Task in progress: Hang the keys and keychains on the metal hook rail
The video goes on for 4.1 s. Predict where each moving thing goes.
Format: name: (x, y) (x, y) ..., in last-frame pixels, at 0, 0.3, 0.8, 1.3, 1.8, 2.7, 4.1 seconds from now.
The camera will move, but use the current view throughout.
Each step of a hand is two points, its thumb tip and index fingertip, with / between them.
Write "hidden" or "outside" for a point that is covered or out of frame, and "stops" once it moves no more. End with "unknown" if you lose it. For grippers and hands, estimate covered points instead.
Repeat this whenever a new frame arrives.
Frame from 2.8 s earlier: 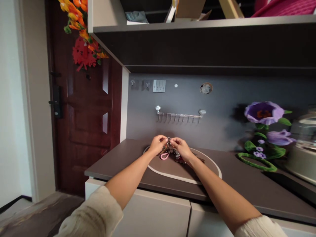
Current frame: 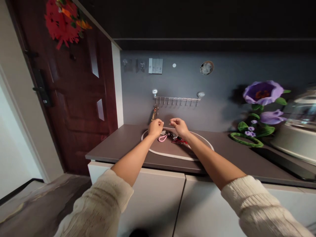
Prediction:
keychain with pink loop strap: (162, 138) (162, 138) (162, 138) (164, 136) (165, 134) (167, 132) (165, 116)
left hand: (162, 123)/(163, 124) (163, 130)/(164, 131) (163, 132)/(164, 133) (162, 126)/(163, 127) (164, 122)/(165, 123) (162, 122)/(164, 123) (155, 121)/(158, 122)
right hand: (171, 122)/(170, 121) (172, 131)/(171, 130) (170, 131)/(168, 132) (169, 131)/(168, 130) (168, 126)/(167, 127) (171, 122)/(170, 122) (166, 106)/(165, 108)

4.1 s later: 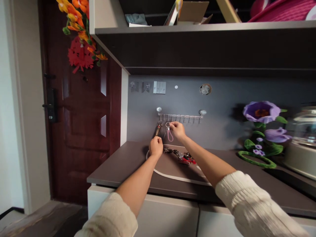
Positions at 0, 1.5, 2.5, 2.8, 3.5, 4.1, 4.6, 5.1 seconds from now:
black-headed key on ring: (169, 151) (169, 151) (169, 151) (169, 151) (169, 151) (169, 146) (171, 144) (171, 143)
left hand: (160, 139)/(162, 140) (159, 139)/(160, 140) (166, 148)/(166, 148) (167, 151)/(167, 151) (166, 149)/(166, 151) (166, 143)/(166, 144) stops
right hand: (170, 124)/(169, 125) (169, 123)/(167, 123) (176, 147)/(174, 147) (175, 149)/(173, 149) (174, 150)/(172, 150) (172, 150)/(172, 149) (173, 146)/(173, 146) (174, 144)/(174, 144)

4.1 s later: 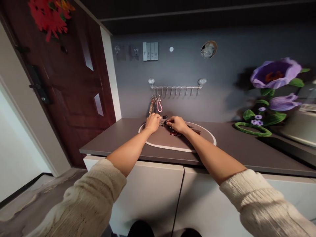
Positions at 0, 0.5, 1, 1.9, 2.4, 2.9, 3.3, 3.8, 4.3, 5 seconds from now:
black-headed key on ring: (164, 120) (165, 118) (166, 116) (168, 116) (169, 117) (167, 106) (165, 98) (164, 98) stops
right hand: (167, 123)/(167, 123) (168, 120)/(168, 120) (169, 117)/(168, 118) (172, 113)/(171, 114) (172, 113)/(172, 115) (169, 101)/(170, 104) (166, 93)/(166, 95) (165, 93)/(164, 95) unknown

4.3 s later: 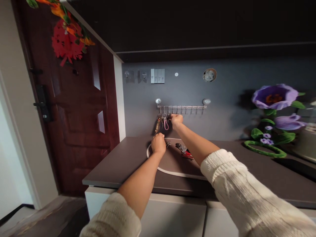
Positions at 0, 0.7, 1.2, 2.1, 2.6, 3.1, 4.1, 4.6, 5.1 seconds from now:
small silver keys on ring: (169, 144) (169, 144) (169, 144) (169, 145) (169, 143) (171, 140) (176, 136) (179, 134) (176, 120)
left hand: (162, 135)/(163, 137) (162, 137)/(163, 138) (166, 143)/(165, 142) (163, 144)/(164, 146) (164, 137)/(164, 139) (166, 134)/(167, 137) (171, 138)/(172, 140) stops

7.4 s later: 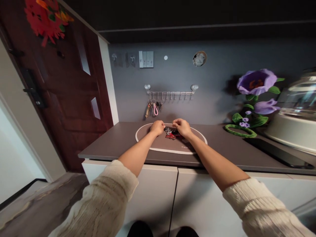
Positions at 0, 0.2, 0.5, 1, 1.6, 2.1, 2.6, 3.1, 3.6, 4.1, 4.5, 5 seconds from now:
black-headed key on ring: (167, 130) (167, 130) (167, 130) (167, 129) (167, 124) (167, 124) (170, 124) (171, 117) (169, 102) stops
left hand: (165, 126)/(165, 127) (167, 128)/(164, 131) (166, 129)/(164, 131) (166, 127)/(165, 129) (166, 122)/(164, 122) (166, 121)/(166, 121) (166, 121)/(168, 122) (163, 117)/(163, 121) (163, 123)/(163, 125) stops
right hand: (173, 124)/(173, 123) (174, 124)/(172, 124) (173, 124)/(170, 124) (173, 124)/(170, 124) (170, 124)/(168, 122) (170, 121)/(168, 122) (172, 120)/(170, 121) (172, 112)/(172, 113) (170, 99)/(170, 99) (171, 98)/(169, 98) (170, 101)/(168, 100) (171, 101)/(169, 101)

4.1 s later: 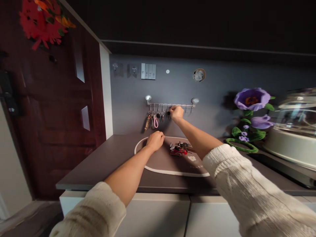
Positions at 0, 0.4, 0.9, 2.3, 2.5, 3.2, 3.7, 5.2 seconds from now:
silver key on large ring: (172, 145) (172, 145) (172, 145) (172, 145) (171, 145) (170, 140) (169, 137) (176, 127)
left hand: (164, 136)/(164, 138) (164, 136)/(163, 139) (163, 136)/(162, 139) (169, 145)/(168, 147) (168, 144)/(168, 147) (166, 137)/(166, 138) (166, 134)/(166, 135) (168, 138)/(169, 141)
right hand: (171, 111)/(169, 110) (171, 113)/(168, 112) (171, 113)/(169, 113) (172, 143)/(169, 142) (172, 143)/(169, 143) (171, 141)/(168, 139) (169, 135)/(169, 136) (176, 124)/(177, 126)

